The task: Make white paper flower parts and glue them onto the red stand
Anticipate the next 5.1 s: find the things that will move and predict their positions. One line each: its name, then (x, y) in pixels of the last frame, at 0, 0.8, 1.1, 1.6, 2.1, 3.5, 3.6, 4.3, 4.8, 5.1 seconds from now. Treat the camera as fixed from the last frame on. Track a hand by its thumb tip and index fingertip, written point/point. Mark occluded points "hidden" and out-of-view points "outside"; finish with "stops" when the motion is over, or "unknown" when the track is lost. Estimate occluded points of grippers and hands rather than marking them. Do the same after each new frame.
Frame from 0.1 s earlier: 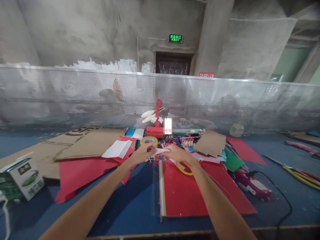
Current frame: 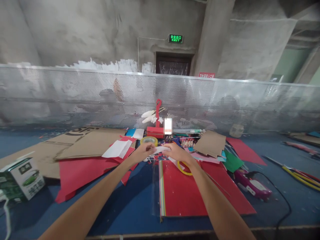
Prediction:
right hand: (162, 152)/(162, 154) (161, 147)/(163, 146) (161, 145)/(162, 140) (161, 144)/(161, 144) (159, 146)/(162, 142) (158, 146)/(159, 146) stops

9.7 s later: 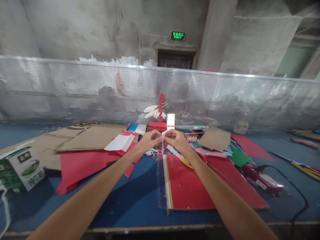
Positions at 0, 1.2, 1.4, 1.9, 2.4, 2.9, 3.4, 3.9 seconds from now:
white paper strip: (163, 138) (143, 129) (145, 131) (155, 135) (156, 137) (161, 140) (161, 144) (163, 145)
white paper strip: hidden (182, 125) (174, 139) (172, 156) (174, 160) stops
left hand: (164, 138)/(162, 140) (143, 125)/(142, 127) (147, 127)/(146, 129) (154, 130)/(152, 129) (160, 135)/(159, 135) (160, 138)/(160, 135) (162, 145)/(161, 146) (163, 147)/(159, 148)
right hand: (163, 139)/(164, 137) (181, 125)/(183, 125) (171, 136)/(173, 136) (167, 154)/(165, 150) (162, 147)/(161, 139) (165, 139)/(164, 140) (163, 144)/(163, 144) (165, 147)/(160, 145)

